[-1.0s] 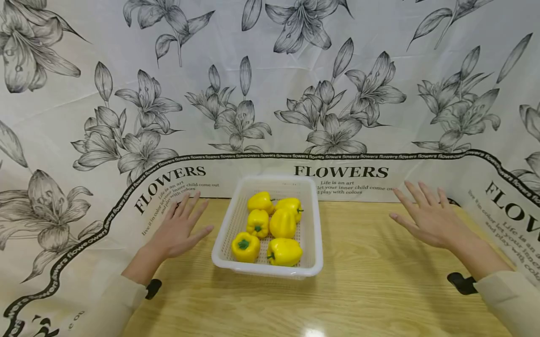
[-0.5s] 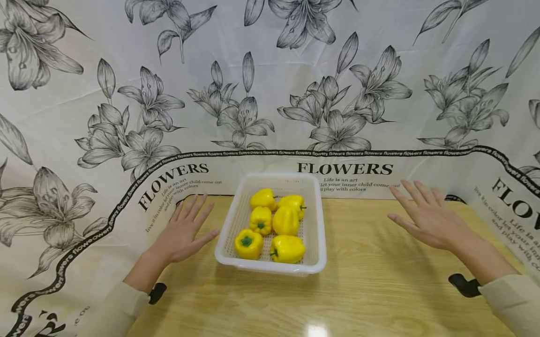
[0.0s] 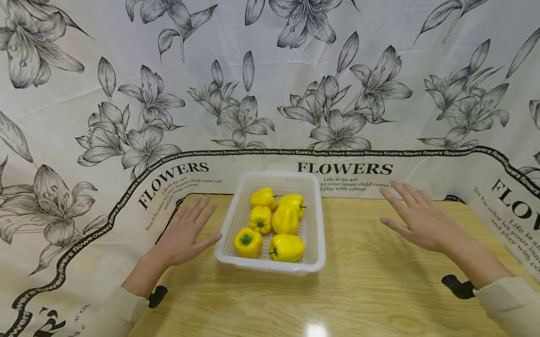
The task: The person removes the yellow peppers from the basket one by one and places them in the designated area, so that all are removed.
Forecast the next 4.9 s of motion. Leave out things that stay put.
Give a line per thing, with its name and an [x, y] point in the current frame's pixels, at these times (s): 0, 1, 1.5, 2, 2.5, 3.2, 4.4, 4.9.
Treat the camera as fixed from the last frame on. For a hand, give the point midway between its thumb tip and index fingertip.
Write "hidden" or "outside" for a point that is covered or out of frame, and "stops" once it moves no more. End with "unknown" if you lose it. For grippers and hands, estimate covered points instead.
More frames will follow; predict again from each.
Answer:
yellow bell pepper: [287, 248] [287, 248] [287, 248] [287, 248] [287, 248] [284, 249] [281, 244] [283, 229]
left hand: [227, 219] [237, 229] unknown
right hand: [388, 203] [360, 213] [340, 219] [320, 223] [302, 230] [289, 243] [287, 238] [291, 223]

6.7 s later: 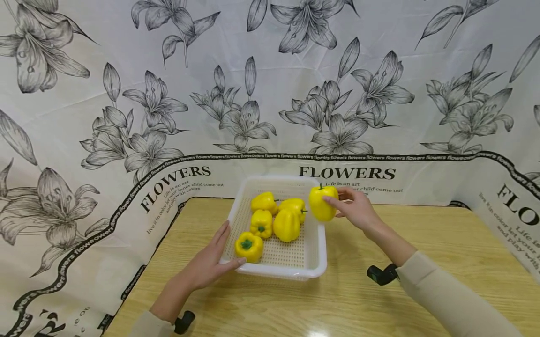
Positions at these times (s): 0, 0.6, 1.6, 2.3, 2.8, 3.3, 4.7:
yellow bell pepper: [323, 203] [336, 201] [340, 208] [340, 212] stops
right hand: [336, 193] [348, 190] [354, 196] [354, 199] [354, 202] [355, 205] [353, 216]

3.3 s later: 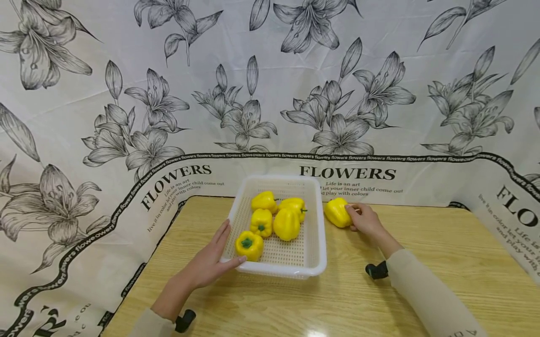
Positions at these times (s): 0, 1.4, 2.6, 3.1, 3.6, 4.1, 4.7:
right hand: [355, 206] [353, 216] [316, 224] [291, 234] [273, 239] [263, 246] [254, 243]

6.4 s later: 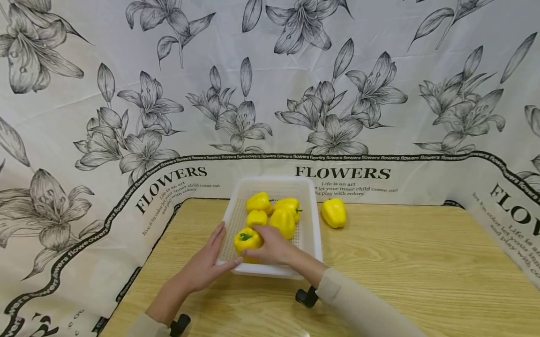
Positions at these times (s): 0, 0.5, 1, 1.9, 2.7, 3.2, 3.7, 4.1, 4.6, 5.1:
yellow bell pepper: [249, 242] [254, 240] [266, 235] [290, 225] [314, 216] [329, 212] [349, 204] [359, 202] [363, 206] [361, 212]
right hand: [255, 237] [262, 229] [274, 224] [297, 214] [323, 208] [339, 201] [359, 194] [372, 192] [377, 195] [375, 200]

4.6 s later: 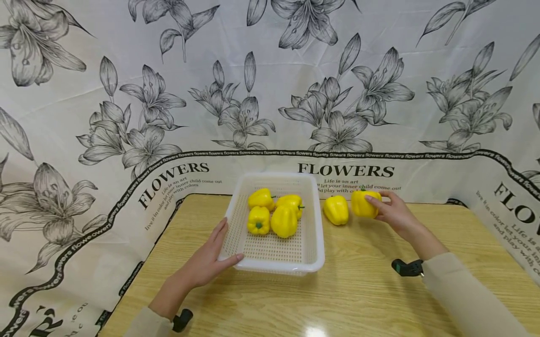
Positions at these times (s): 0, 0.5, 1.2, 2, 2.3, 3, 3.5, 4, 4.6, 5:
right hand: [380, 193] [378, 198] [378, 198] [380, 200] [381, 200] [383, 201] [383, 199] [366, 203] [343, 207] [327, 211]

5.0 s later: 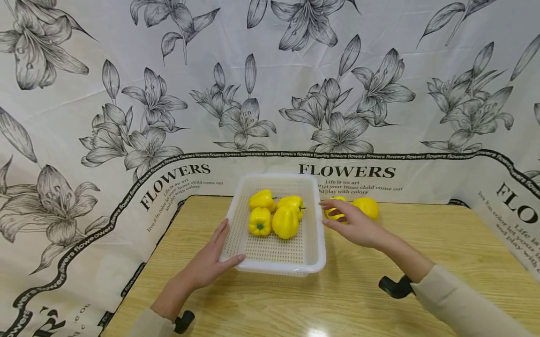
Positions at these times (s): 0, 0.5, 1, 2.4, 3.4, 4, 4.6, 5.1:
yellow bell pepper: [285, 223] [285, 223] [285, 223] [285, 226] [284, 230] [280, 230] [283, 218] [284, 208]
right hand: [328, 212] [313, 217] [299, 218] [293, 222] [294, 227] [288, 230] [285, 213] [295, 201]

